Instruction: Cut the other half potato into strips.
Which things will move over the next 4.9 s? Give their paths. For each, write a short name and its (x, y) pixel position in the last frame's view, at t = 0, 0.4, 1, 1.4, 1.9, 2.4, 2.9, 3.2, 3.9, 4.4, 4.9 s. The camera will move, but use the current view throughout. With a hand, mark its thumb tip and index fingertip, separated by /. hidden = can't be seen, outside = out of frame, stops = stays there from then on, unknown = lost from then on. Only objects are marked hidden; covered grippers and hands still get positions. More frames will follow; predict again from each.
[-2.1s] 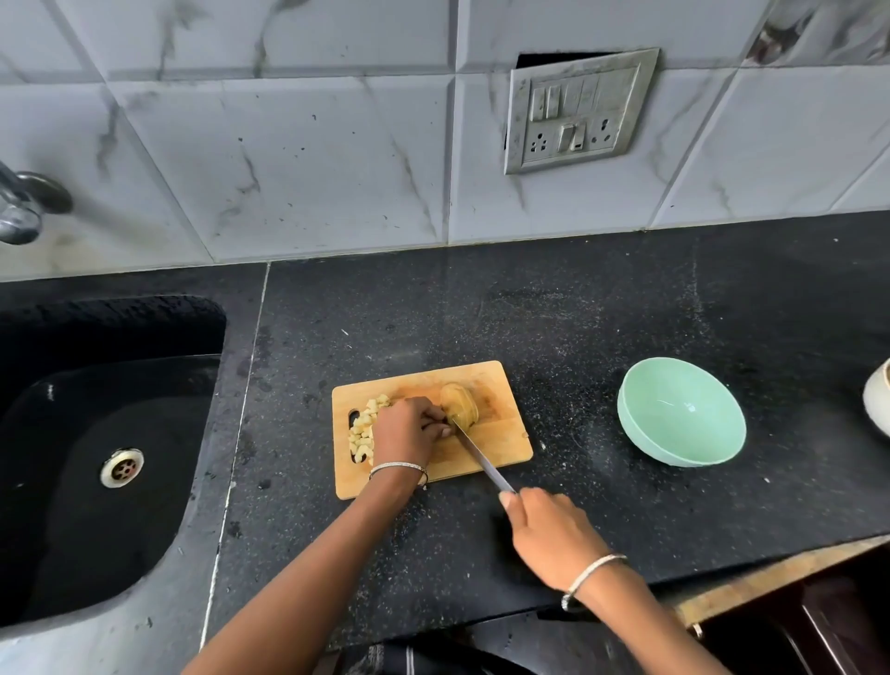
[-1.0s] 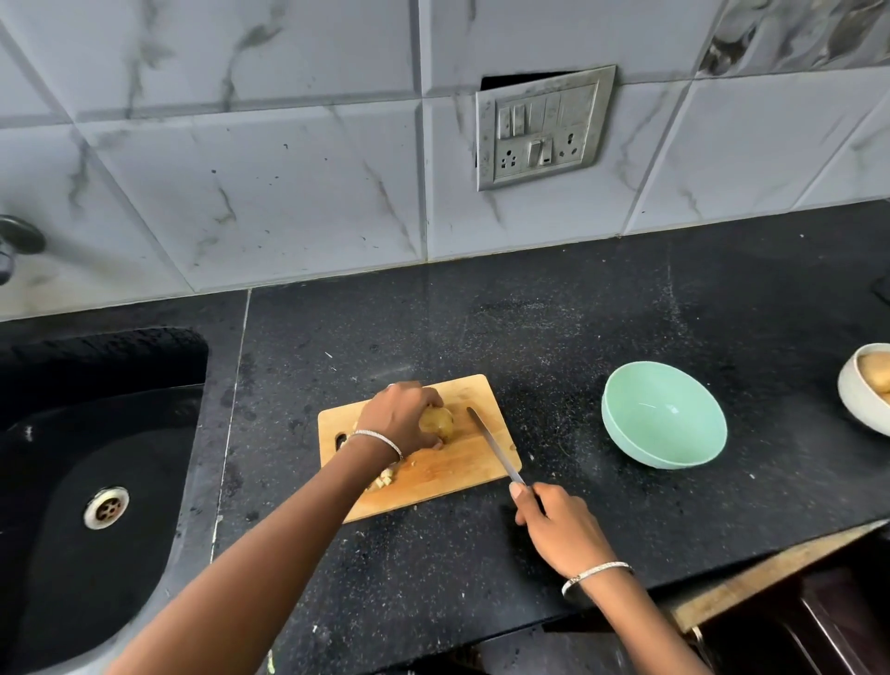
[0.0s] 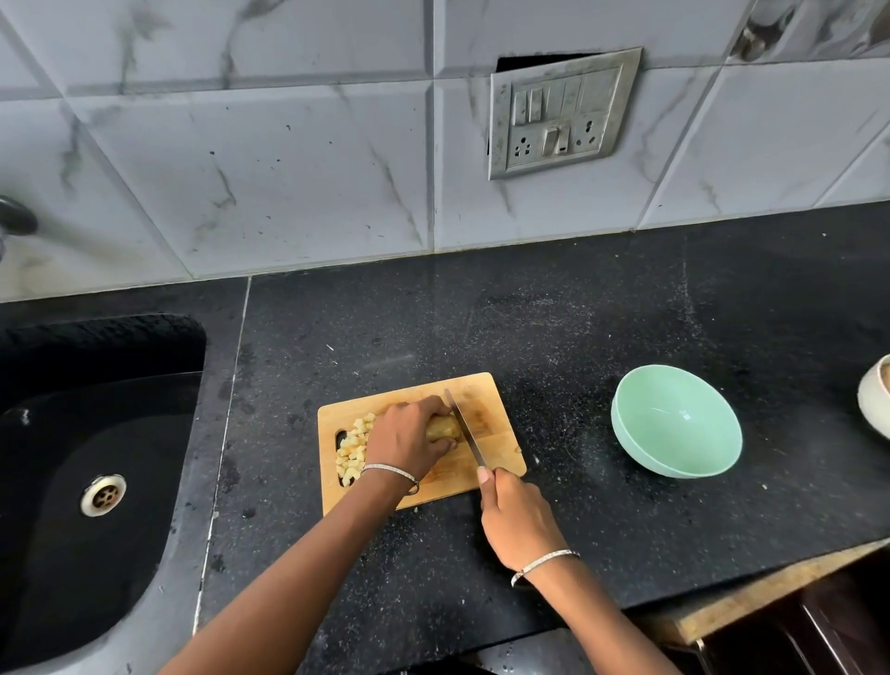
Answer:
kitchen knife with black handle: (476, 451) (470, 450) (473, 458) (474, 454) (471, 451) (471, 453) (473, 460) (498, 494) (503, 440) (472, 453) (463, 441)
left hand: (454, 435)/(447, 405) (452, 436)/(447, 406) (451, 440)/(444, 409) (450, 438)/(448, 405) (450, 437)/(440, 404) (449, 443)/(450, 401) (454, 437)/(468, 431) (455, 438)/(469, 433) (468, 434)/(454, 411) (445, 442)/(439, 408) (445, 440)/(438, 409)
right hand: (482, 465)/(486, 498) (478, 461)/(480, 488) (480, 471)/(483, 497) (482, 465)/(481, 498) (479, 466)/(484, 499) (476, 467)/(479, 493) (475, 473)/(478, 495) (507, 509)/(511, 544) (509, 455)/(502, 490) (484, 467)/(483, 497) (469, 454)/(472, 479)

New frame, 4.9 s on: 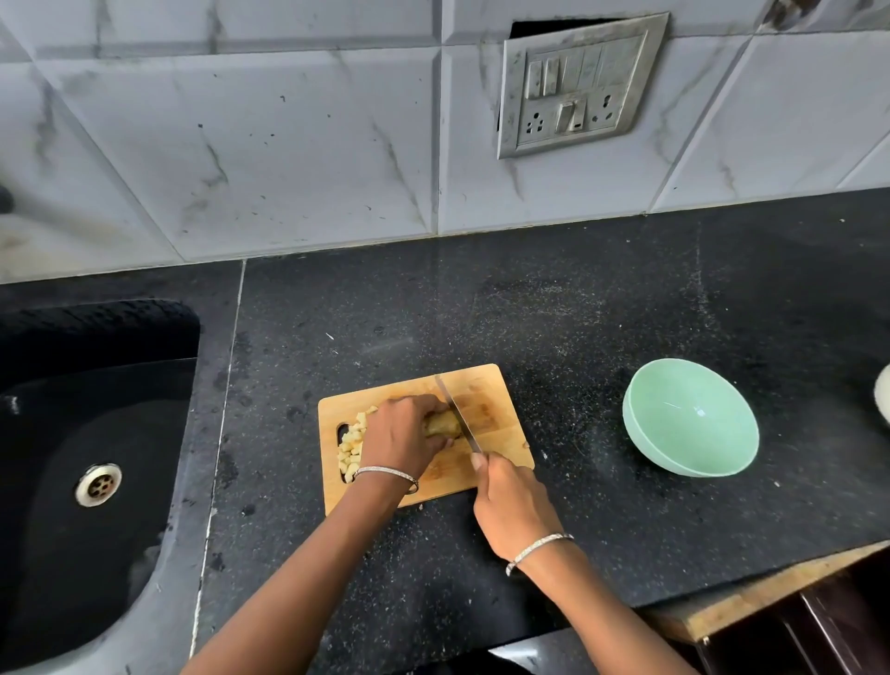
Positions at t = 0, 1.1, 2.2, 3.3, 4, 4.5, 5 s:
kitchen knife with black handle: (470, 437) (469, 447) (467, 444) (474, 449) (484, 461) (488, 441) (500, 449)
left hand: (451, 434)/(444, 403) (462, 446)/(447, 399) (453, 440)/(455, 424) (451, 443)/(448, 441) (452, 439)/(448, 430) (457, 439)/(443, 406) (463, 450)/(456, 440)
right hand: (476, 451)/(479, 475) (475, 462)/(483, 487) (474, 453)/(477, 490) (479, 459)/(483, 505) (488, 473)/(488, 510) (495, 462)/(488, 495) (507, 471)/(497, 499)

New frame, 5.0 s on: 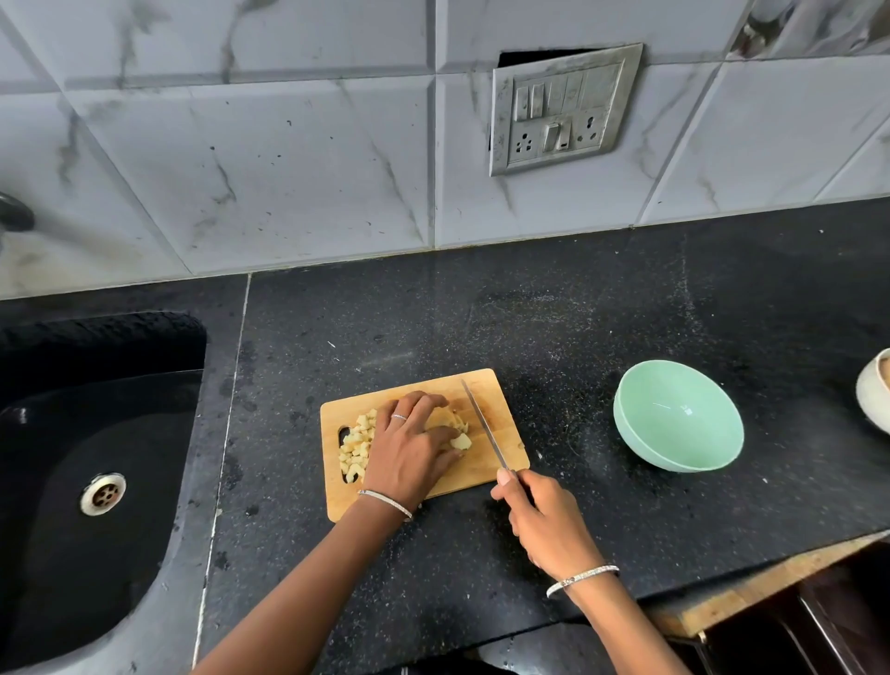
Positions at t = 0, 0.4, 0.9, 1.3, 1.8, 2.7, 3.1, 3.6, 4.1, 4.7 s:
kitchen knife with black handle: (495, 447) (493, 449) (481, 455) (472, 446) (473, 461) (472, 458) (477, 466) (539, 480) (476, 445) (462, 446)
left hand: (460, 450)/(453, 440) (457, 433)/(445, 437) (452, 433)/(445, 413) (450, 435)/(446, 416) (447, 433)/(444, 416) (471, 426)/(458, 404) (470, 425)/(458, 410) (474, 429)/(453, 396) (446, 441)/(434, 408) (446, 440)/(437, 413)
right hand: (502, 467)/(494, 496) (500, 469)/(494, 496) (487, 474)/(486, 503) (482, 460)/(482, 490) (479, 479)/(486, 496) (476, 469)/(484, 489) (485, 481)/(492, 506) (556, 504)/(566, 550) (490, 463)/(483, 498) (467, 460)/(476, 478)

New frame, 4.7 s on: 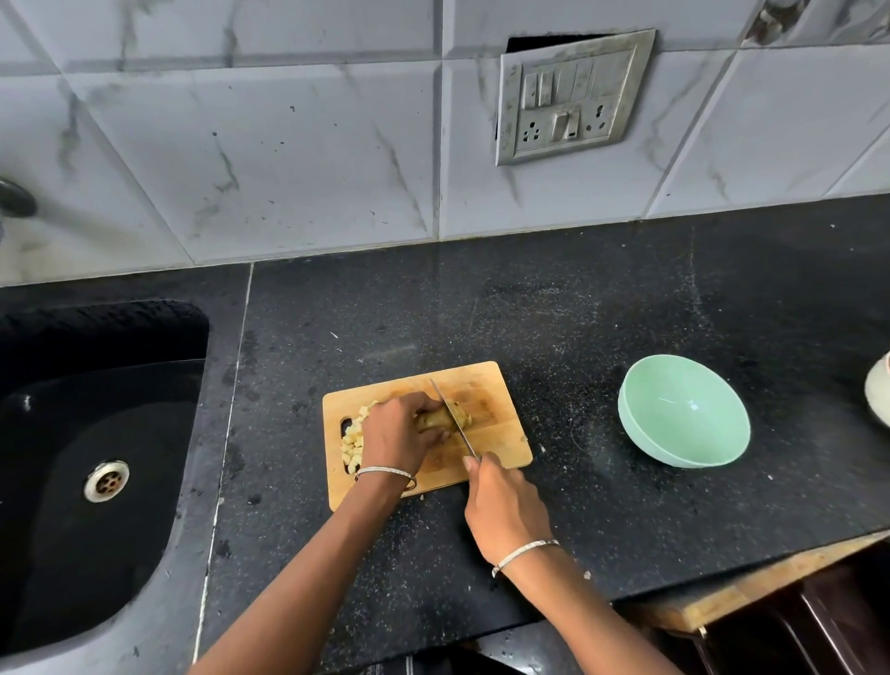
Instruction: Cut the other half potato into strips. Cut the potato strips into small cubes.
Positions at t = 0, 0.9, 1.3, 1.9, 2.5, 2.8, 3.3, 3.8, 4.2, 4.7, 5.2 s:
kitchen knife with black handle: (464, 438) (465, 449) (465, 450) (490, 491) (525, 464) (505, 452) (501, 432) (460, 402) (441, 393) (453, 368) (474, 377)
left hand: (449, 433)/(439, 406) (454, 442)/(447, 425) (450, 446)/(441, 448) (453, 442)/(446, 443) (458, 451)/(444, 451) (451, 432)/(436, 443) (446, 430)/(439, 421) (448, 440)/(433, 392) (444, 431)/(433, 397) (458, 432)/(437, 388) (460, 425)/(448, 388)
right hand: (470, 453)/(478, 470) (471, 465)/(479, 483) (471, 465)/(482, 481) (498, 507)/(505, 542) (538, 481)/(550, 526) (515, 471)/(516, 510) (484, 482)/(506, 488) (465, 439)/(481, 438) (457, 424)/(470, 419) (456, 413)/(470, 412) (470, 441)/(474, 410)

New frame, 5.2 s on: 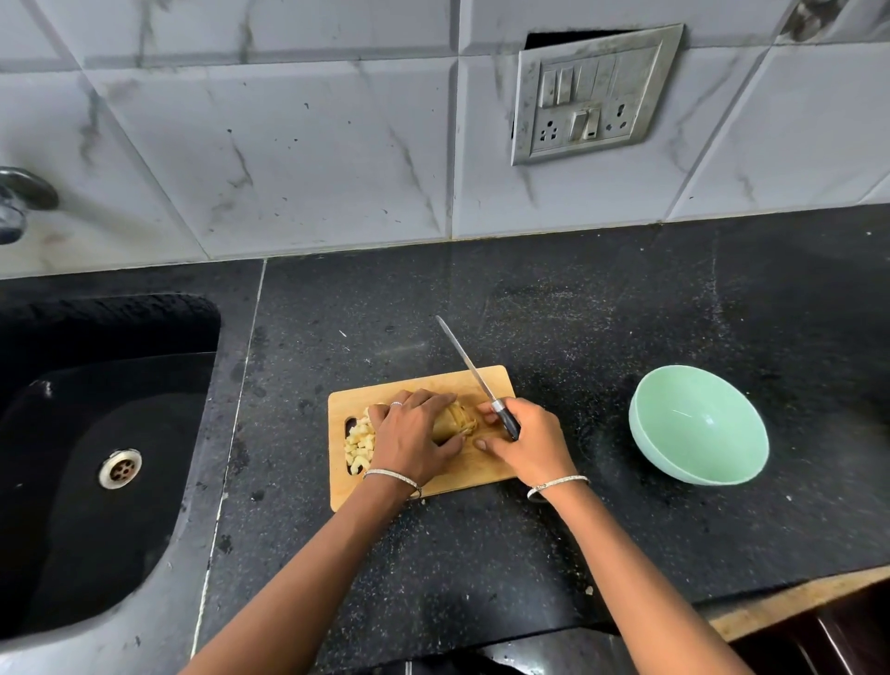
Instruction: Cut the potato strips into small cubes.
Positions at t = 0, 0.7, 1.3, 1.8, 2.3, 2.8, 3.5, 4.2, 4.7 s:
kitchen knife with black handle: (481, 381) (465, 379) (475, 380) (468, 389) (471, 385) (481, 384) (485, 386) (496, 416) (490, 430)
potato half: (453, 419) (468, 416) (482, 416) (480, 418) (480, 417) (481, 417) (482, 417) (472, 419) (471, 416)
left hand: (465, 430)/(454, 392) (468, 432)/(472, 392) (485, 436)/(483, 392) (485, 431)/(480, 395) (488, 431)/(480, 395) (486, 435)/(481, 390) (491, 431)/(482, 392) (475, 436)/(472, 404) (475, 432)/(472, 410)
right hand: (474, 446)/(479, 415) (479, 430)/(495, 414) (495, 426)/(514, 410) (494, 427)/(517, 412) (492, 427)/(513, 418) (496, 429)/(509, 418) (502, 428)/(508, 424) (508, 439)/(500, 468) (498, 449)/(502, 474)

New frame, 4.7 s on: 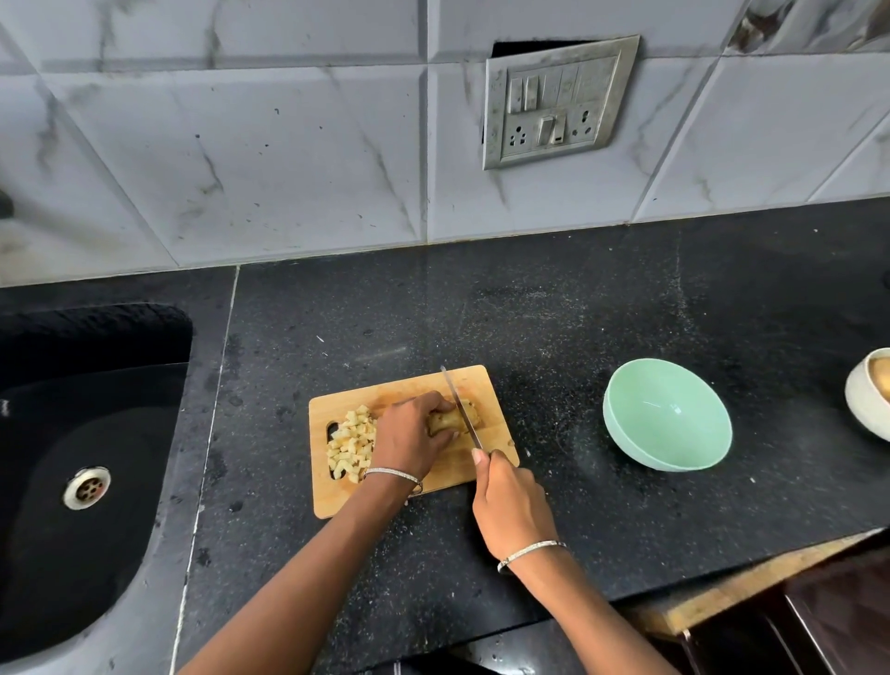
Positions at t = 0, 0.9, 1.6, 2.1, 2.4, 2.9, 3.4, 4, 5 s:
kitchen knife with black handle: (470, 429) (467, 440) (469, 453) (472, 440) (469, 442) (463, 452) (469, 441) (465, 450) (502, 452)
left hand: (455, 431)/(451, 409) (458, 435)/(451, 412) (455, 437)/(449, 411) (456, 439)/(445, 410) (452, 436)/(445, 413) (453, 436)/(445, 415) (451, 441)/(441, 415) (447, 434)/(464, 419) (467, 431)/(459, 393)
right hand: (478, 447)/(483, 471) (471, 455)/(482, 471) (473, 469)/(484, 483) (481, 457)/(487, 477) (472, 458)/(485, 474) (464, 465)/(476, 480) (478, 458)/(485, 481) (468, 463)/(476, 484) (515, 472)/(524, 510)

